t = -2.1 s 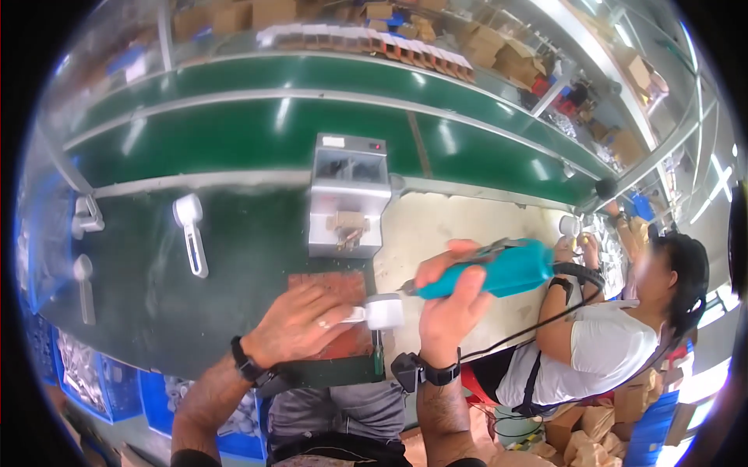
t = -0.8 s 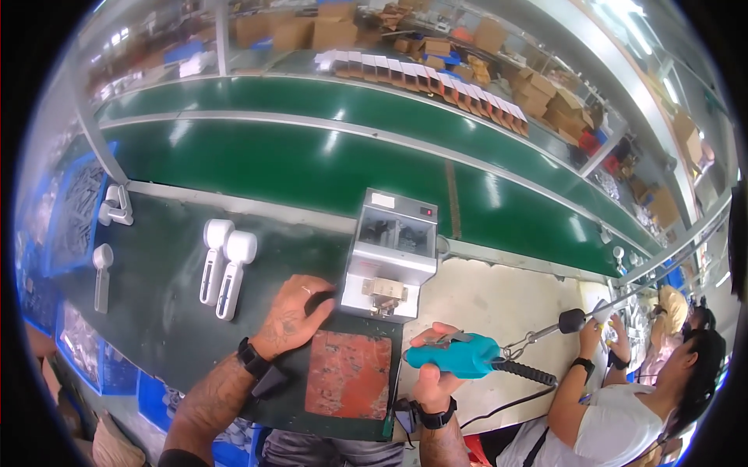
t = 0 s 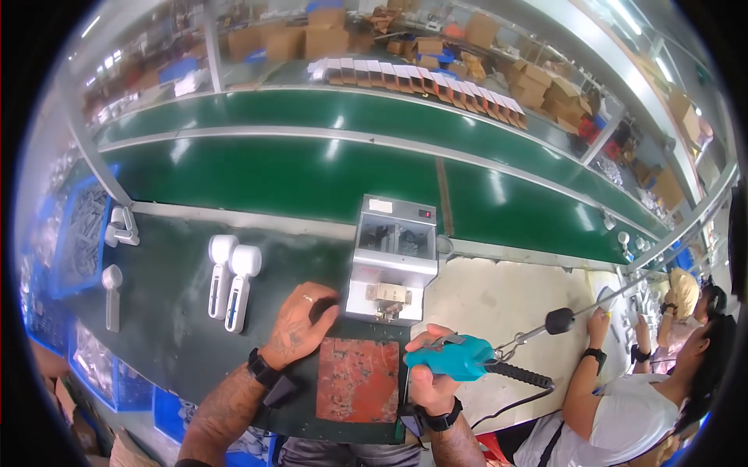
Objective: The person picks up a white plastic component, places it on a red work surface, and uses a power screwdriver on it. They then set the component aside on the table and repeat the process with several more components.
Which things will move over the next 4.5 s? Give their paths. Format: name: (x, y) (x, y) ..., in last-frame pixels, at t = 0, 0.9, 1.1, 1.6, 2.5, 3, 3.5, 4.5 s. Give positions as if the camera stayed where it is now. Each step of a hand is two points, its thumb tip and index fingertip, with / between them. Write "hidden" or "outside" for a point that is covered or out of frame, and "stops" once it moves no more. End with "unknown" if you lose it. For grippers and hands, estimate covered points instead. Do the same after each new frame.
teal power screwdriver: (453, 358) (482, 361) (477, 355) (470, 357) (459, 355) (451, 364) (463, 394) (509, 413)
white plastic handheld fan body: hidden hidden hidden hidden hidden (544, 328) (544, 328) (438, 376)
left hand: (333, 308)/(332, 299) (115, 382)/(115, 358) (100, 360)/(103, 339) (123, 350)/(133, 340) (157, 314)/(164, 311) (322, 238)/(328, 245) (465, 266)/(465, 263) (426, 386)/(429, 371)
right hand: (413, 373)/(431, 326) (445, 372)/(464, 325) (447, 363)/(464, 317) (440, 369)/(454, 321) (439, 378)/(449, 324) (415, 382)/(428, 325) (442, 415)/(451, 383) (485, 425)/(491, 383)

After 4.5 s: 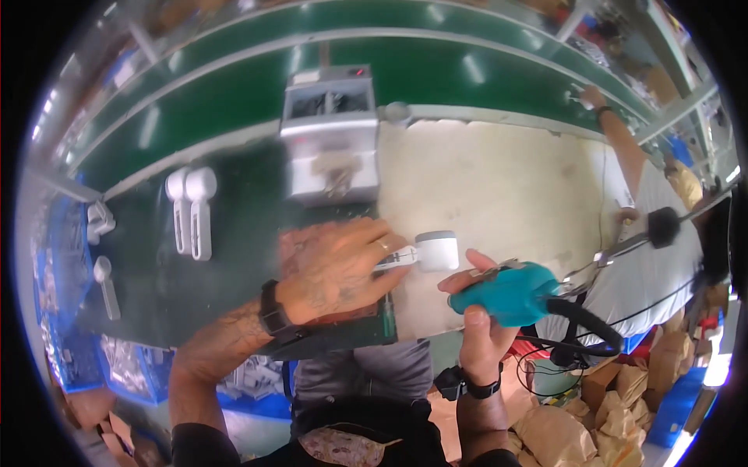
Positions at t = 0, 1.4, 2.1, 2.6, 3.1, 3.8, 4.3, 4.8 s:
teal power screwdriver: (505, 294) (408, 260) (411, 266) (416, 258) (369, 117) (392, 190) (394, 190) (392, 141)
white plastic handheld fan body: (411, 255) (357, 278) (356, 285) (363, 277) (355, 255) stops
left hand: (400, 269)/(401, 251) (359, 288)/(345, 273) (359, 298)/(340, 280) (361, 295)/(357, 268) (354, 274)/(351, 240) (357, 273)/(351, 237) stops
right hand: (472, 312)/(477, 257) (395, 290)/(375, 218) (392, 299)/(371, 224) (402, 283)/(374, 217) (333, 113)/(332, 110) (356, 201)/(361, 173) (351, 204)/(360, 196) (346, 140)/(349, 142)

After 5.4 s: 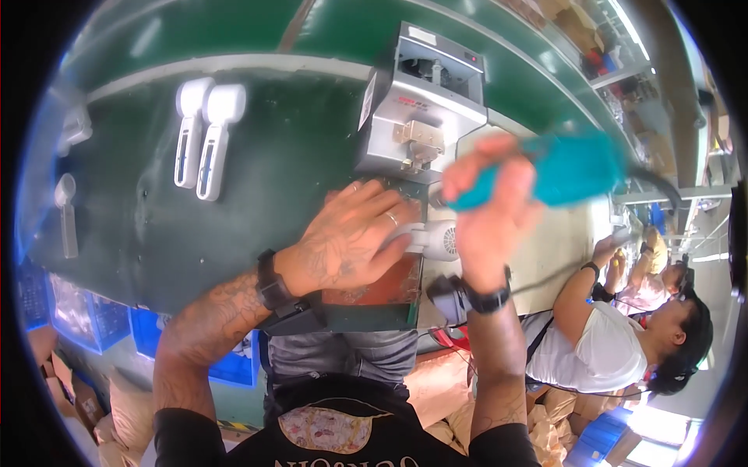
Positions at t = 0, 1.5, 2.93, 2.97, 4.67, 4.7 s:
teal power screwdriver: (538, 174) (576, 287) (518, 218) (519, 218) (518, 220) (526, 231)
white plastic handheld fan body: (416, 238) (371, 249) (241, 137) stops
left hand: (402, 242)/(412, 214) (342, 263)/(351, 243) (335, 149)/(338, 146) (336, 150)/(338, 146) (421, 135)/(423, 130) (456, 145)/(455, 140)
right hand: (521, 163)/(481, 148) (601, 284)/(572, 249) (487, 209)/(500, 174) (489, 208)/(504, 172) (494, 224)/(511, 200) (500, 234)/(516, 212)

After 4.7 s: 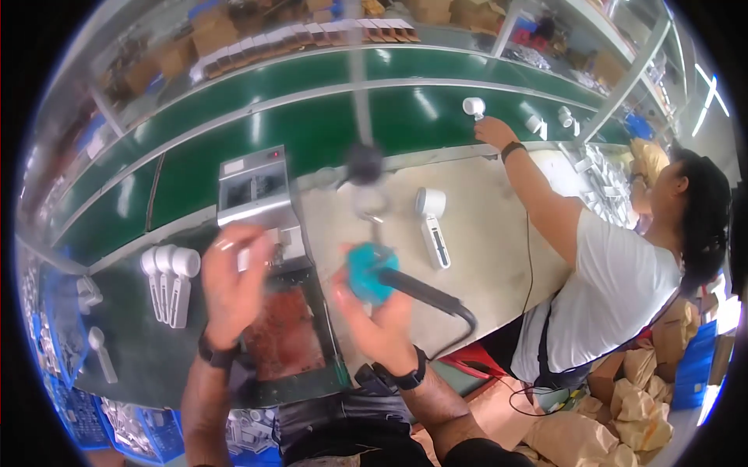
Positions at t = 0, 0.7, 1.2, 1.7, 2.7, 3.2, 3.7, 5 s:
teal power screwdriver: (372, 272) (471, 299) (341, 300) (273, 214) (294, 260) (290, 253) (267, 203) (304, 289)
white plastic handheld fan body: (434, 225) (397, 253) (305, 321) (299, 325) (286, 314) stops
left hand: (267, 242)/(271, 237) (395, 262)/(385, 253) (308, 334)/(303, 316) (307, 337)/(302, 311) (302, 328)/(292, 295) (305, 327)/(294, 300) (296, 325)/(289, 297) (294, 323)/(293, 297)
right hand: (339, 289)/(347, 262) (435, 308)/(447, 272) (340, 320)/(323, 284) (244, 214)/(261, 205) (267, 274)/(286, 250) (264, 270)/(281, 268) (243, 209)/(252, 211) (278, 302)/(294, 285)

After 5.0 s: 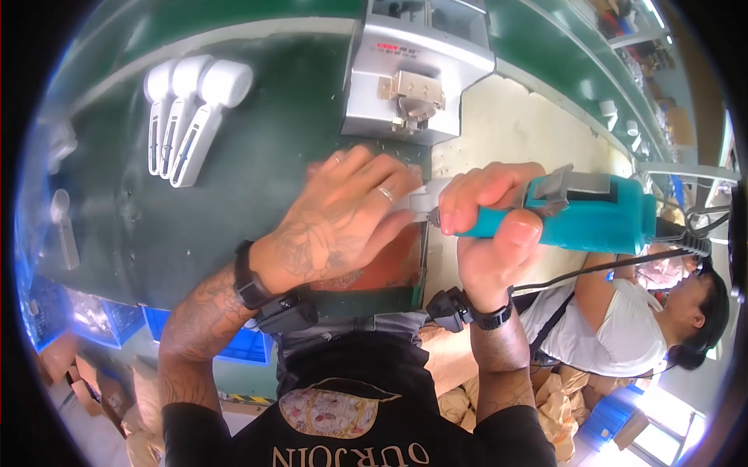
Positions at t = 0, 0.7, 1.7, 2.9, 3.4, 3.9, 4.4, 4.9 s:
teal power screwdriver: (555, 216) (623, 221) (543, 191) (521, 203) (545, 289) (579, 280) (614, 175) (517, 68)
white plastic handheld fan body: (418, 201) (408, 238) (214, 98) (209, 128) stops
white plastic handheld fan body: hidden hidden hidden (620, 180) (575, 156) (518, 213) (424, 219) (406, 204)
left hand: (394, 216)/(412, 181) (369, 257)/(379, 227) (233, 106)/(195, 64) (410, 110)/(408, 98) (571, 164)/(554, 145) (470, 212)/(469, 193) (410, 230)/(417, 192) (399, 225)/(408, 186)
right hand: (531, 224)/(480, 180) (657, 223)/(621, 175) (520, 185)/(505, 155) (490, 215)/(490, 201) (521, 291)/(535, 267) (565, 284)/(549, 241) (611, 187)/(532, 93) (482, 57)/(446, 57)

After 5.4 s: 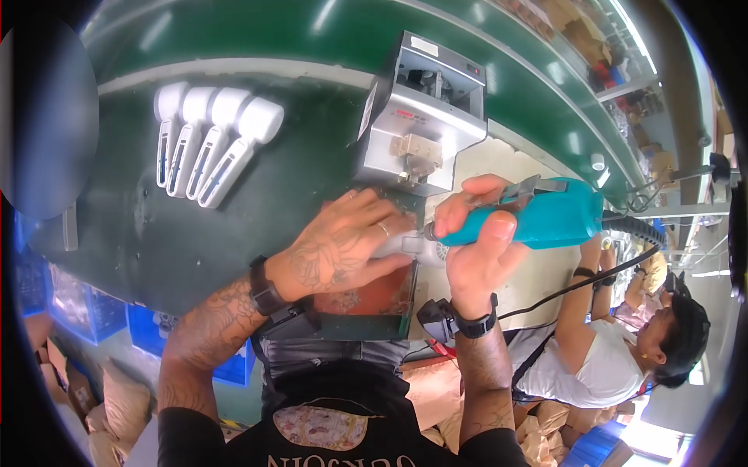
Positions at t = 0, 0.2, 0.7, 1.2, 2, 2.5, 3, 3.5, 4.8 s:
teal power screwdriver: (524, 218) (514, 216) (522, 198) (511, 141) (517, 257) (518, 241) (578, 219) (547, 224) (528, 230)
white plastic handheld fan body: (408, 244) (406, 244) (410, 245) (407, 245) (407, 245) (399, 251) (280, 165) (267, 167) (267, 167)
left hand: (400, 260)/(408, 227) (399, 261)/(406, 229) (399, 258)/(407, 225) (391, 259)/(408, 227) (391, 254)/(409, 226) (395, 260)/(413, 235) (268, 192)/(266, 167) (196, 152)/(173, 127) (362, 210)/(367, 182)
right hand: (504, 223)/(470, 184) (492, 219)/(461, 194) (503, 193)/(466, 173) (484, 132)/(453, 127) (494, 263)/(462, 228) (519, 255)/(481, 224) (582, 204)/(562, 187) (536, 218)/(523, 191) (510, 227)/(495, 194)

